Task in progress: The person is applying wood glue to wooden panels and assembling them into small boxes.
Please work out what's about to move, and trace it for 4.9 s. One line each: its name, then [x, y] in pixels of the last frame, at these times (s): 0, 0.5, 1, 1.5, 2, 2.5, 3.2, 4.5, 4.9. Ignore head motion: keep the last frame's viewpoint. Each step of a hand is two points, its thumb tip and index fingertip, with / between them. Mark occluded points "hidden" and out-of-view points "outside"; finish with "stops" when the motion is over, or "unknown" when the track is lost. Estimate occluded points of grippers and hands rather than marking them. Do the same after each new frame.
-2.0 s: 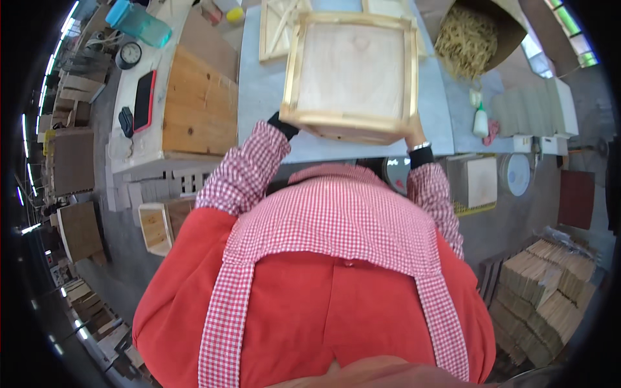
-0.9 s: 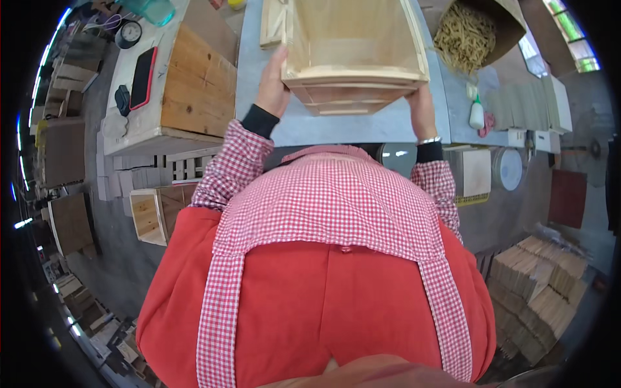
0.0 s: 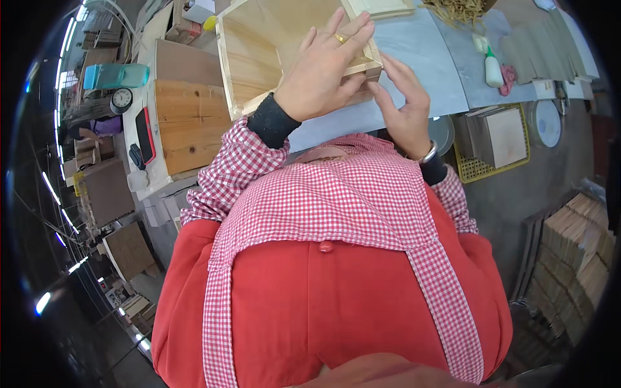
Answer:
open wooden box: [296, 53] [302, 53] [321, 32] [312, 29] [303, 45] [300, 55] [282, 72] [276, 69] [275, 61]
left hand: [358, 76]/[376, 27] [361, 78]/[380, 28] [345, 86]/[357, 34] [357, 92]/[357, 37] [364, 83]/[363, 25] [360, 81]/[375, 32] [207, 97]/[211, 87] [238, 78]/[242, 80] [235, 72]/[241, 69]
right hand: [383, 80]/[384, 57] [417, 29]/[410, 23] [499, 78]/[503, 73] [500, 62]/[504, 64] [358, 32]/[356, 36] [369, 47]/[366, 49] [272, 90]/[247, 87] [284, 95]/[258, 97] [287, 94]/[259, 96]

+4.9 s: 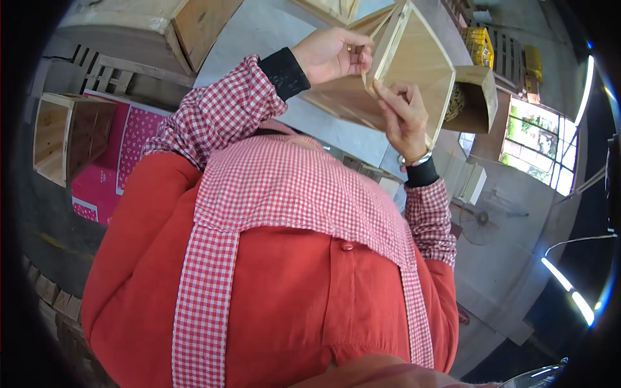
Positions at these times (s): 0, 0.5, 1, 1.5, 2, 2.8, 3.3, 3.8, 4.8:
open wooden box: [393, 73] [381, 72] [385, 72] [387, 75] [379, 84] [404, 86] [392, 77] [392, 71] [411, 87]
tan rubber band: [368, 85] [376, 56] hidden hidden hidden hidden hidden hidden hidden
left hand: [369, 36]/[374, 43] [400, 1]/[398, 5] outside [399, 5]/[385, 5] [364, 29]/[362, 29] [324, 41]/[319, 31] [373, 51]/[367, 36] [374, 40]/[363, 25] [389, 19]/outside
right hand: [382, 103]/[377, 86] [381, 107]/[376, 89] [380, 106]/[376, 88] [384, 108]/[375, 89] [381, 96]/[376, 80] [441, 90]/[454, 73] [441, 71]/[445, 63] [447, 78]/[439, 69] [412, 124]/[418, 123]

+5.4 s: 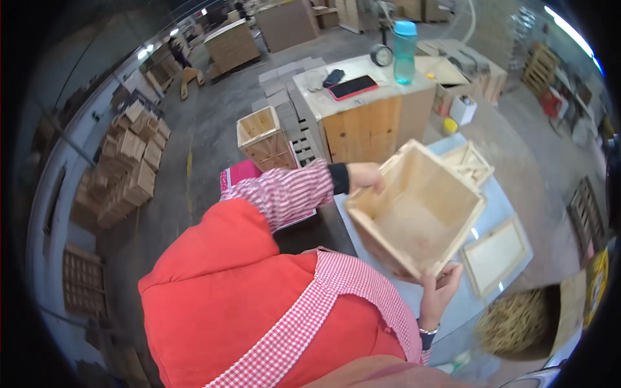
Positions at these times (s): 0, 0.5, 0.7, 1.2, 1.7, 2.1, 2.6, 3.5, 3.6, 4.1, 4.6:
open wooden box: [415, 211] [257, 186] [221, 203] [223, 180] [232, 170] [227, 168] [237, 160] [231, 163] stops
grooved wooden panel with knots: hidden hidden hidden hidden hidden hidden hidden hidden hidden [454, 275] [453, 239]
grooved wooden panel with plain frame: [496, 256] [496, 256] [496, 256] [496, 256] [496, 256] [496, 256] [496, 256] [500, 240] [500, 243] [491, 246] [455, 240]
left hand: [379, 193]/[386, 191] [232, 212]/[234, 201] [206, 225]/[208, 221] [225, 186]/[233, 188] [237, 178]/[245, 179] [232, 175]/[241, 177] [226, 174]/[237, 181] [432, 227]/[429, 230] [459, 234]/[455, 237] [442, 254]/[443, 250] [416, 289]/[433, 272]
right hand: [429, 267]/[444, 271] [364, 208]/[363, 202] [384, 222]/[384, 222] [382, 221]/[383, 224] [375, 241]/[376, 245] [379, 250]/[380, 256] [357, 290]/[358, 296] [485, 290]/[483, 296] [488, 285]/[485, 293] [479, 289]/[475, 297] [423, 251]/[437, 257]

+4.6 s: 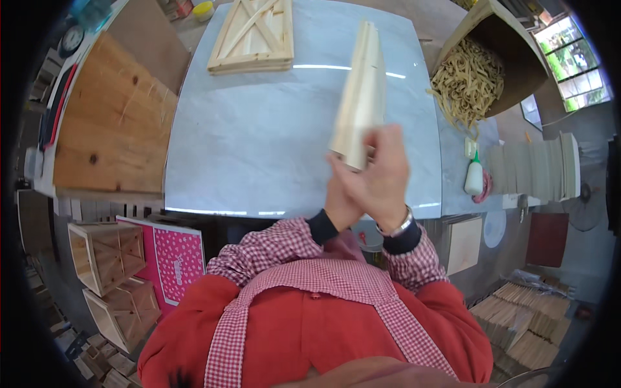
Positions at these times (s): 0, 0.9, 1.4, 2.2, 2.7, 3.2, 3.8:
grooved wooden panel with knots: [351, 95] [288, 194] [298, 185] stops
grooved wooden panel with plain frame: [370, 95] [355, 213] [355, 204] stops
white glue bottle with green nozzle: [474, 177] [474, 177] [474, 177] [471, 140] [367, 101] [406, 122] [347, 114]
left hand: [382, 190]/[372, 150] [278, 246]/[280, 229] [269, 228]/[271, 213] [269, 236]/[270, 222] [271, 239]/[270, 225] [271, 238]/[271, 223] [275, 236]/[274, 221]
right hand: [340, 154]/[368, 139] [321, 130]/[333, 112] [443, 150]/[457, 144] [466, 142]/[476, 141] [363, 91]/[380, 89] [404, 114]/[419, 111] [346, 102]/[364, 102]

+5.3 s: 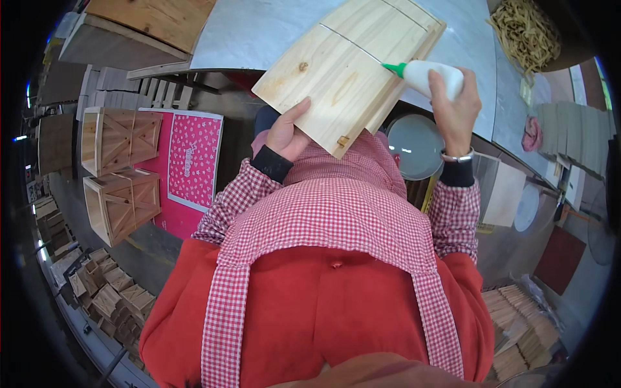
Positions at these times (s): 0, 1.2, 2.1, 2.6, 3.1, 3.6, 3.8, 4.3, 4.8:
grooved wooden panel with knots: [342, 63] hidden [334, 32] [330, 22] [331, 33] [341, 41] [341, 40] [288, 22] [256, 26]
white glue bottle with green nozzle: [429, 78] [480, 55] [421, 116] [426, 99] [476, 62] [497, 42] [485, 48] [475, 69] [454, 40]
right hand: [434, 73]/[450, 71] [485, 50]/[482, 62] [433, 104]/[436, 102] [428, 96]/[438, 90] [485, 64]/[479, 64] [506, 41]/[502, 50] [493, 46]/[490, 54] [488, 72]/[478, 70] [462, 39]/[461, 47]

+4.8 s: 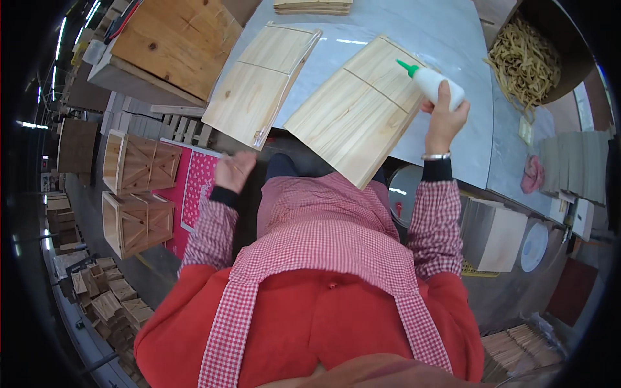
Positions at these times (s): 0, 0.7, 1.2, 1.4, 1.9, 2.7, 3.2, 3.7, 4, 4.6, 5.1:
grooved wooden panel with plain frame: [361, 112] [355, 112] [367, 107] [372, 103] [373, 101] [359, 93] [370, 70] [450, 35] [445, 26] [452, 24] [452, 24]
white glue bottle with green nozzle: [436, 86] [406, 90] [469, 130] [480, 104] [474, 87] [429, 164] [430, 155] [510, 172] [515, 168] [499, 122] [496, 121]
wooden panel with X brace: [312, 4] [312, 4] [312, 4] [312, 4] [312, 4] [312, 4] [312, 4] [312, 4] [312, 4] outside outside
left hand: [226, 148]/[245, 149] [334, 144]/[346, 140] [332, 136]/[342, 129] [327, 134]/[338, 128] [323, 134]/[335, 128] [328, 104]/[340, 95] [340, 94]/[349, 84] [436, 52]/[441, 52] [448, 43]/[454, 47] [276, 2]/[266, 7] outside
right hand: [446, 82]/[448, 90] [406, 84]/[429, 85] [479, 125]/[477, 129] [493, 103]/[487, 109] [484, 81]/[483, 94] [445, 157]/[447, 157] [449, 151]/[448, 150] [526, 191]/[514, 174] [532, 188]/[518, 172] [519, 136]/[497, 126] [512, 132]/[494, 123]

